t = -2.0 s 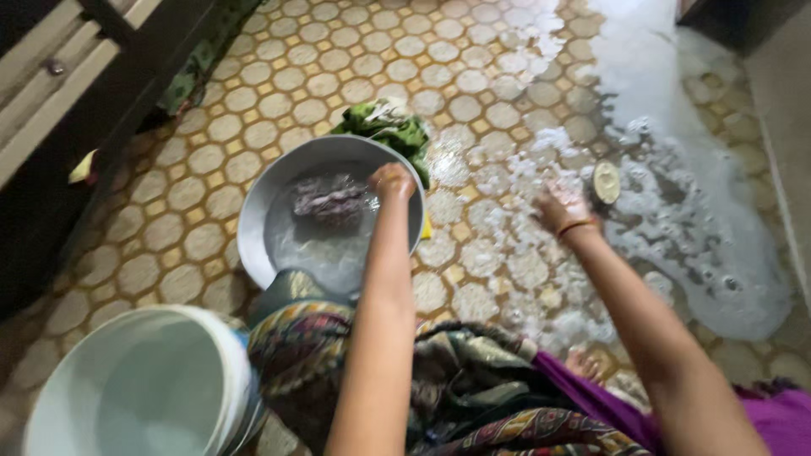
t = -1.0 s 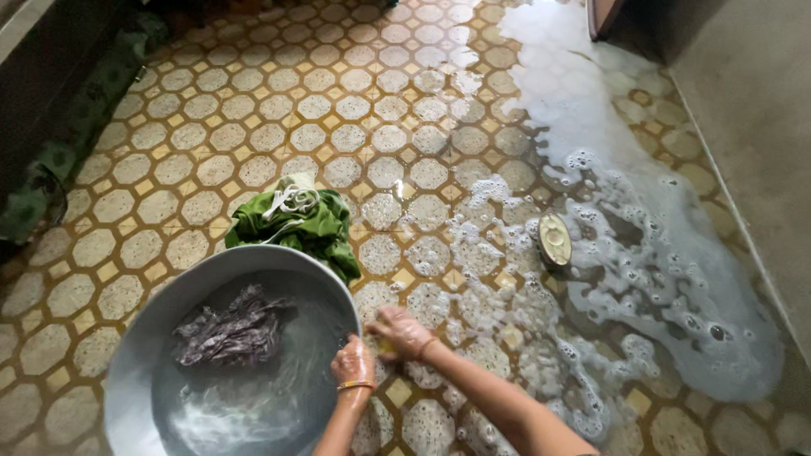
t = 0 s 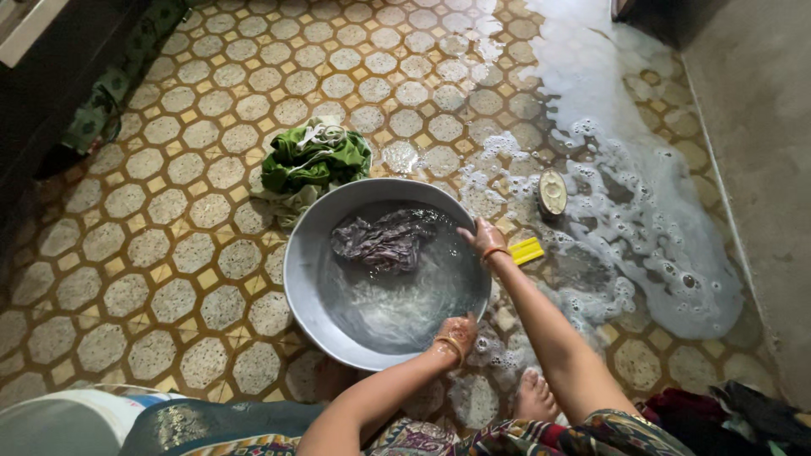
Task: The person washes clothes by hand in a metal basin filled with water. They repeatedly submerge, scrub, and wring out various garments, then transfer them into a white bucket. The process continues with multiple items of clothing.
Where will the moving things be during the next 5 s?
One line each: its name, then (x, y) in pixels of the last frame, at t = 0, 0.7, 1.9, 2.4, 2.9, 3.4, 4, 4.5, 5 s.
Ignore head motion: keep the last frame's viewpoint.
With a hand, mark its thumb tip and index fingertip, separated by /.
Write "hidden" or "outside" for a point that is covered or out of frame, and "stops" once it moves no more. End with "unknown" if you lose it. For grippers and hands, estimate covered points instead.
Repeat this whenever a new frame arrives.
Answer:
round metal basin: (388, 274) (396, 266) (393, 255) (395, 266) stops
white plastic bucket: (76, 424) (76, 424) (125, 330) (175, 304) (178, 315) (213, 311) (214, 319) (232, 312) (215, 303)
left hand: (470, 325)/(470, 316) (180, 268)/(170, 270) (220, 284)/(216, 284) (152, 267)/(149, 265) (72, 298)/(91, 299) (97, 321)/(119, 328) (114, 328)/(135, 336) (137, 334)/(137, 354) (136, 310)/(130, 327)
right hand: (463, 230)/(475, 223) (472, 224)/(484, 224) (411, 162)/(414, 151) (263, 257)/(273, 245) (261, 279)/(264, 244) (289, 258)/(295, 246) (306, 294)/(308, 271) (320, 281)/(317, 277) (313, 285)/(313, 279)

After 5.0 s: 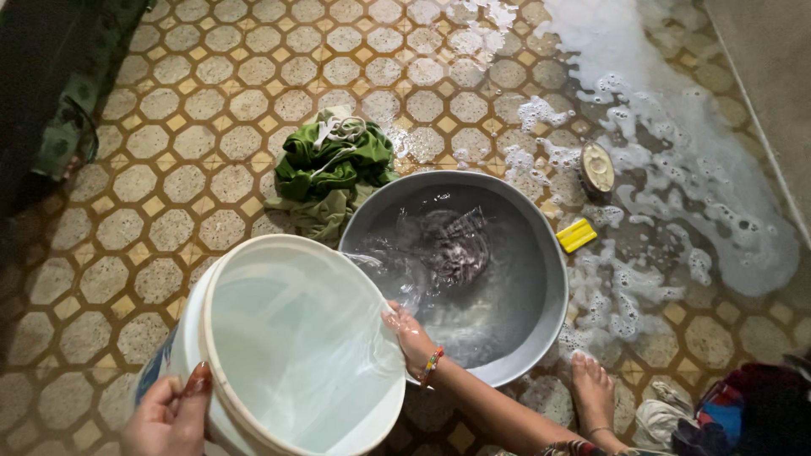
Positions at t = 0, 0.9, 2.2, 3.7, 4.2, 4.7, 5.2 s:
white plastic bucket: (285, 351) (269, 351) (254, 348) (233, 372) stops
mauve patterned cloth: (444, 247) (444, 247) (444, 247) (452, 308) (446, 288) (454, 309) (466, 310)
left hand: (205, 376)/(202, 397) (225, 345)/(226, 377) (106, 349)/(126, 389) (400, 287)/(401, 279) (432, 316)/(419, 297) (425, 298)/(435, 305) (427, 268)/(429, 273)
right hand: (382, 313)/(376, 305) (378, 317)/(371, 304) (354, 335)/(355, 302) (546, 291)/(526, 274) (486, 306)/(474, 299) (484, 309)/(476, 297) (489, 336)/(481, 305)

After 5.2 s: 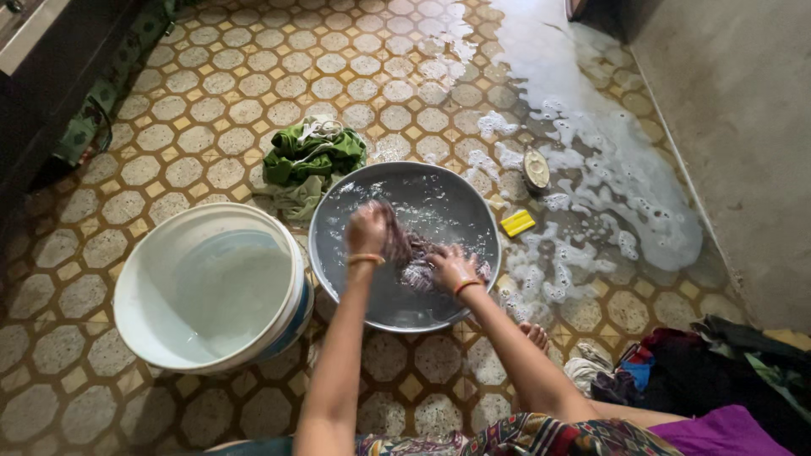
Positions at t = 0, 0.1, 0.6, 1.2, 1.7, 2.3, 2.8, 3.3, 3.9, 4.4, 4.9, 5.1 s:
mauve patterned cloth: (416, 256) (417, 257) (435, 257) (472, 224) (439, 236) (434, 241) (433, 207) (420, 248) (336, 285) (248, 323) stops
left hand: (378, 211)/(381, 216) (397, 241)/(396, 249) (425, 223)/(417, 220) (416, 238)/(415, 232) (415, 213)/(414, 204) (436, 224)/(428, 224) (429, 188)/(434, 188) (462, 227)/(457, 227) (318, 193)/(294, 183) (442, 197)/(404, 169) (574, 270)/(554, 241) (587, 298)/(564, 271)
right hand: (435, 279)/(430, 255) (429, 287)/(424, 266) (421, 229)/(421, 234) (550, 154)/(544, 146) (447, 217)/(434, 212) (447, 221)/(426, 229) (409, 227)/(413, 236) (402, 274)/(406, 267) (518, 284)/(515, 273) (620, 293)/(626, 286) outside outside

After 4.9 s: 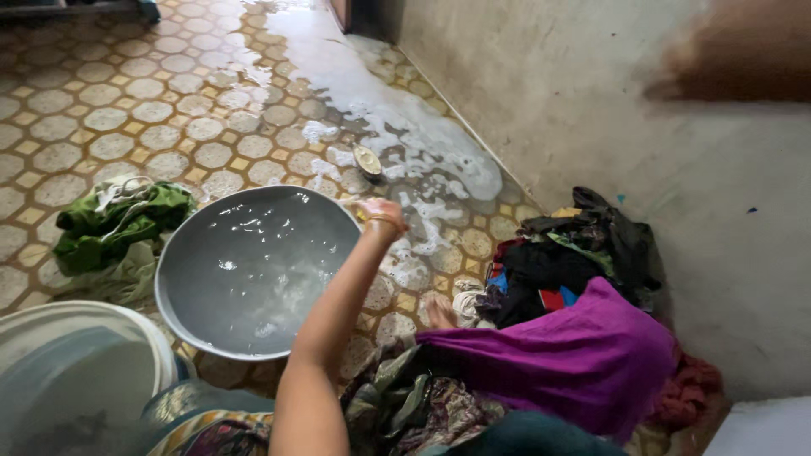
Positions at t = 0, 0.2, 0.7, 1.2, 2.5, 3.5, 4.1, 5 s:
off-white cloth: (468, 303) (468, 303) (468, 303) (445, 255) (302, 275) (273, 281) (256, 303) (277, 275)
small dark cloth: (490, 305) (490, 305) hidden hidden (287, 252) hidden hidden (232, 317)
left hand: (409, 227)/(386, 211) (428, 244)/(405, 232) (332, 263)/(315, 258) (343, 263)/(331, 259) (233, 289)/(230, 296) (225, 270)/(217, 278) (282, 326)/(278, 321) (205, 293)/(203, 293)
right hand: (606, 116)/(616, 92) (510, 81)/(508, 67) (485, 314)/(468, 297) (451, 255)/(446, 243) (345, 225)/(340, 215) (295, 232)/(292, 226) (320, 318)/(314, 307) (317, 232)/(326, 233)

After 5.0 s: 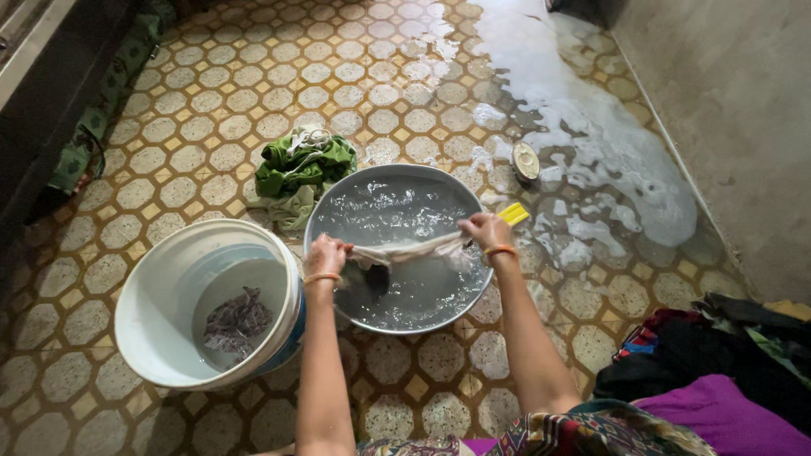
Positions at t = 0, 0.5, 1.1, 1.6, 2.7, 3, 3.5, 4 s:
off-white cloth: (408, 251) (387, 256) (402, 228) (396, 247) (445, 215) (425, 229) (419, 221) (413, 230)
left hand: (347, 247)/(345, 245) (378, 293)/(376, 289) (420, 292)/(408, 275) (401, 274)/(394, 258) (422, 248)/(421, 237) (411, 224)/(403, 203) (376, 214)/(394, 213) (377, 212)/(390, 211)
right hand: (459, 225)/(466, 228) (437, 282)/(438, 265) (413, 179)/(416, 171) (411, 217)/(408, 218) (503, 183)/(494, 162) (471, 216)/(476, 201) (441, 223)/(442, 210) (426, 245)/(429, 220)

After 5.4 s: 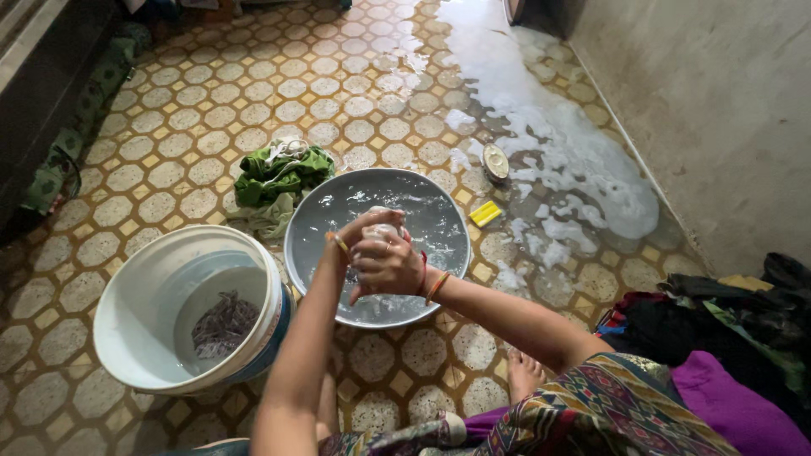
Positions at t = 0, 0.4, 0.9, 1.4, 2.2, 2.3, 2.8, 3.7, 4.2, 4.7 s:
off-white cloth: (384, 232) (395, 237) (391, 241) (199, 253) (254, 313) stops
small dark cloth: (339, 280) (339, 280) (339, 280) (339, 280) (361, 277) (368, 272) (385, 231) (375, 252) (379, 283) (399, 296)
left hand: (386, 217)/(400, 219) (411, 240)/(405, 242) (407, 231)/(395, 238) (215, 234)/(205, 250) (366, 258)/(359, 246) (384, 271)/(372, 248) (399, 234)/(381, 222) (388, 221)/(392, 221) (413, 268)/(412, 270) (423, 270)/(415, 277)
right hand: (349, 296)/(358, 273) (363, 284)/(363, 283) (378, 286)/(377, 284) (408, 279)/(401, 266) (387, 275)/(388, 274) (380, 255)/(384, 255) (423, 196)/(421, 198) (414, 220)/(411, 242) (362, 320)/(378, 313) (376, 321)/(378, 315)

